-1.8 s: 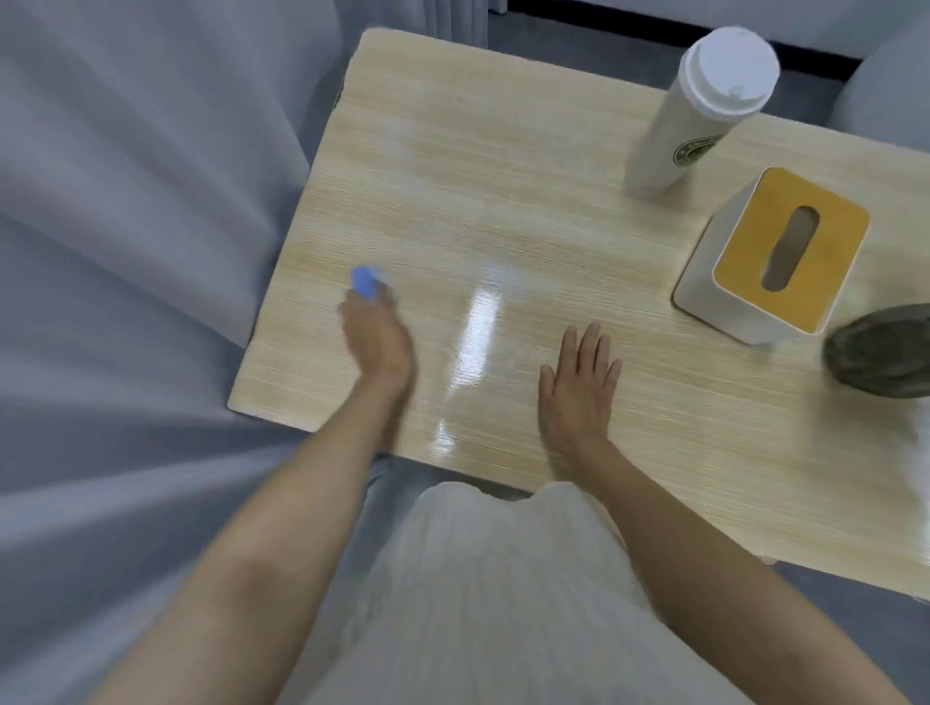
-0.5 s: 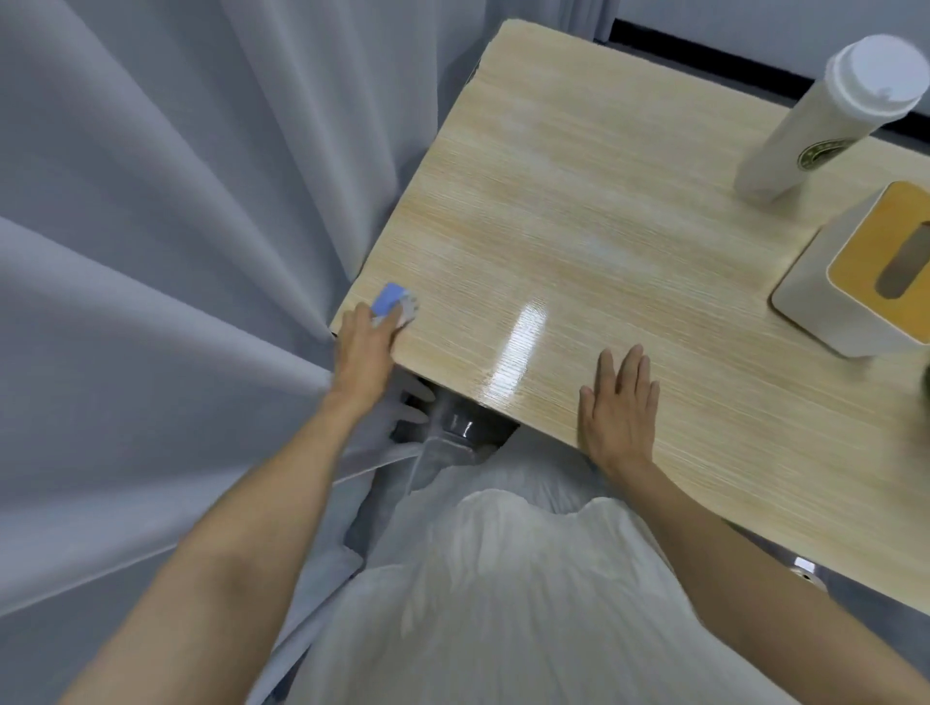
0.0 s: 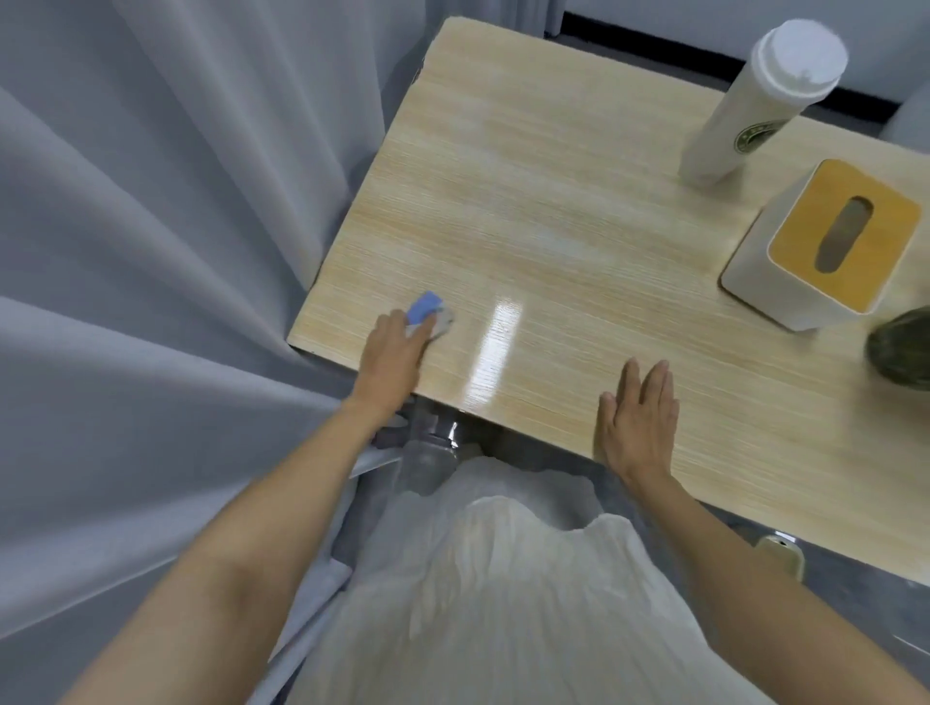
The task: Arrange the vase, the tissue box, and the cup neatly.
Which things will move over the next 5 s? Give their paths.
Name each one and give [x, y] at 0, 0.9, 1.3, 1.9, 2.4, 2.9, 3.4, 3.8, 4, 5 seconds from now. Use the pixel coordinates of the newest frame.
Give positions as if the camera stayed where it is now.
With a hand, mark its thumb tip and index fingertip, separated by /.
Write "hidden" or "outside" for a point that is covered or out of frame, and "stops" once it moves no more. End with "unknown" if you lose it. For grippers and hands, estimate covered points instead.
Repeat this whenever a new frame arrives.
white and blue cloth: [427, 313] [591, 363] [637, 395] outside [917, 536] [659, 465] [468, 521] [458, 533] [455, 531] [433, 523]
left hand: [404, 359]/[427, 316] [567, 385]/[577, 350] [667, 417]/[639, 400] outside [914, 534]/outside [623, 445]/[614, 420] [434, 520]/[434, 511] [440, 556]/[430, 542] [442, 555]/[430, 546] [427, 546]/[415, 546]
right hand: [614, 394]/[637, 365] [740, 485]/[753, 447] [781, 506]/[797, 471] outside outside [701, 454]/[696, 445] [491, 495]/[490, 493] [467, 518]/[472, 517] [465, 511]/[468, 507] [447, 509]/[445, 497]

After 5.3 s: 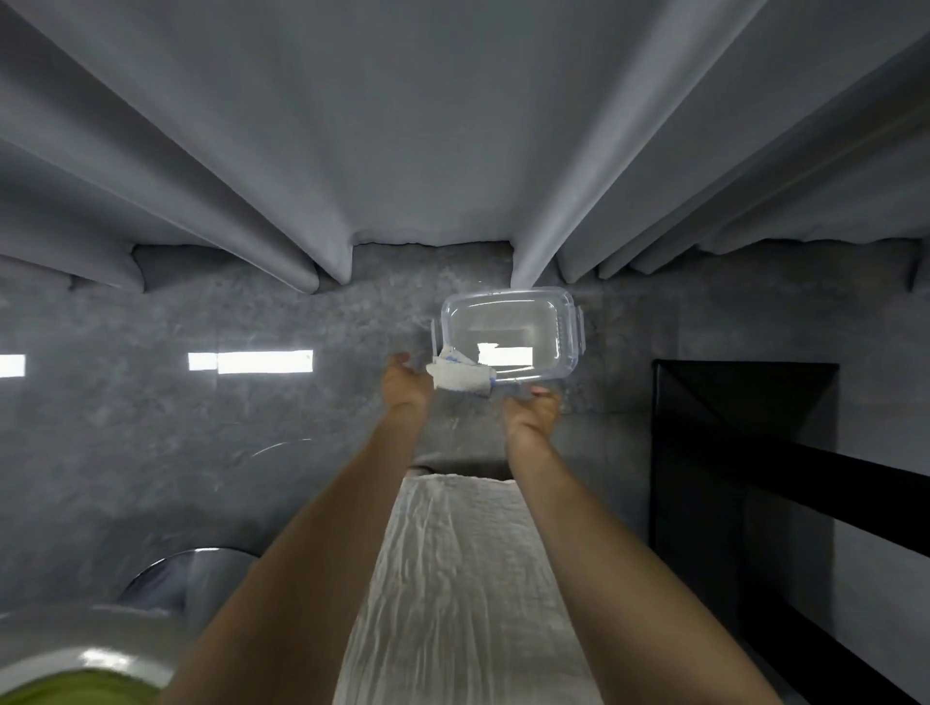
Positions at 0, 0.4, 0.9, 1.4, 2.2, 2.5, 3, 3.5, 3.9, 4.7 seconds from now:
left hand: [430, 376]/[410, 362] [435, 348]/[390, 218] unknown
right hand: [503, 393]/[522, 391] [606, 423]/[700, 346] unknown

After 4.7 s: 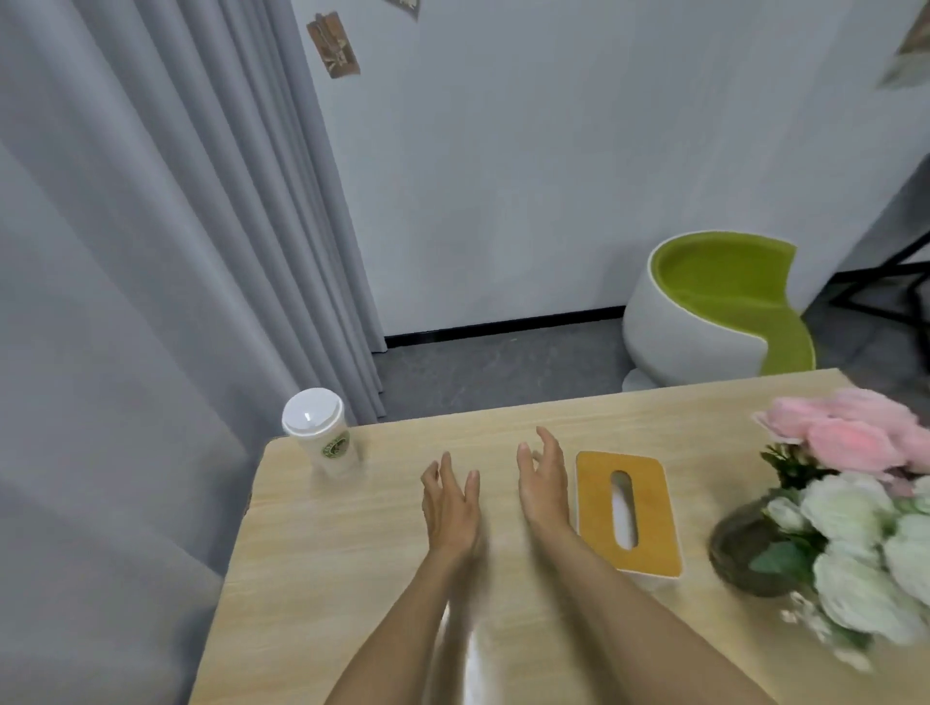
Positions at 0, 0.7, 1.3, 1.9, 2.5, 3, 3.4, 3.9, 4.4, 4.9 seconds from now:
white tissue box with wooden lid: [625, 515] [585, 550] outside outside stops
glass vase with flowers: [759, 545] [759, 545] [759, 545] [759, 545] [759, 545] [767, 538] [756, 524] [689, 525] [666, 535] [656, 531]
left hand: [471, 471]/[445, 453] [566, 551]/[545, 545] outside outside/[734, 690] [804, 669]/[751, 610] [799, 614]/[741, 539] [777, 602]/[730, 532] [728, 608]/[662, 540] [698, 610]/[643, 546] [682, 589]/[639, 535]
right hand: [524, 445]/[537, 426] [641, 568]/[643, 530] outside/[541, 683] outside/[887, 689] [864, 669]/[860, 575] [805, 620]/[801, 525] [787, 606]/[784, 519] [720, 598]/[716, 517] [697, 605]/[693, 525] [678, 594]/[681, 520]

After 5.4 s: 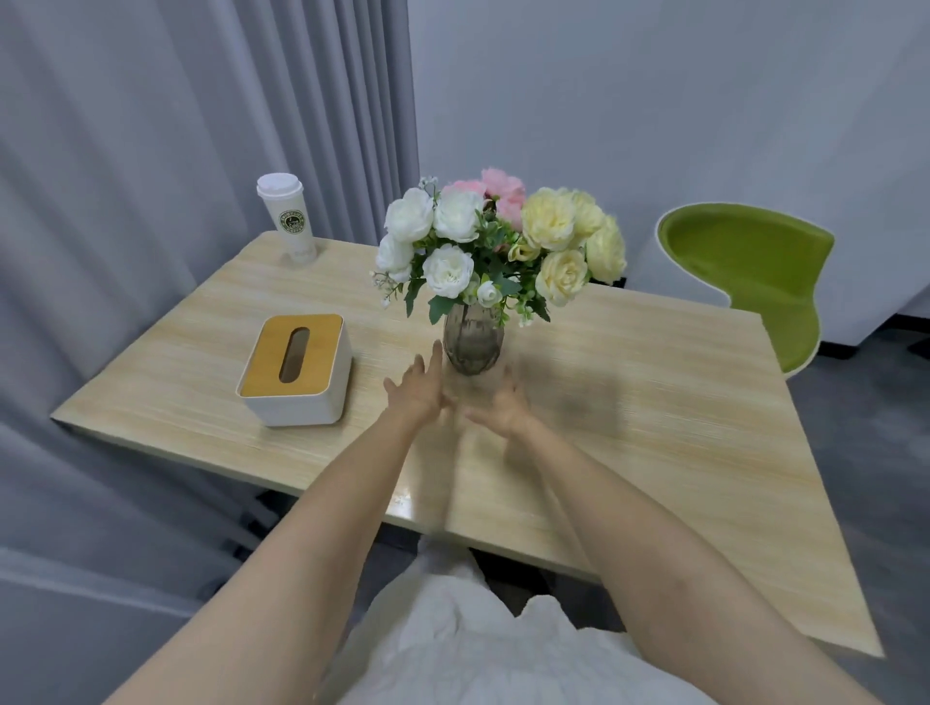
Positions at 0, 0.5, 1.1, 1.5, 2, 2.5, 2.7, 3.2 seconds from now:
white tissue box with wooden lid: [296, 368] [296, 368] [296, 368] [299, 360] [286, 339] [247, 293] [227, 288] [210, 277]
left hand: [449, 399]/[434, 341] [427, 455]/[397, 407] [260, 361]/[242, 345] [261, 343]/[273, 353] [209, 323]/[229, 349] [193, 281]/[206, 279] [174, 274]/[191, 274] [160, 271]/[181, 267]
right hand: [460, 411]/[514, 367] [461, 478]/[488, 431] [338, 377]/[364, 375] [331, 344]/[314, 364] [328, 288]/[327, 309] [286, 290]/[287, 289] [261, 292]/[278, 286] [239, 288]/[255, 274]

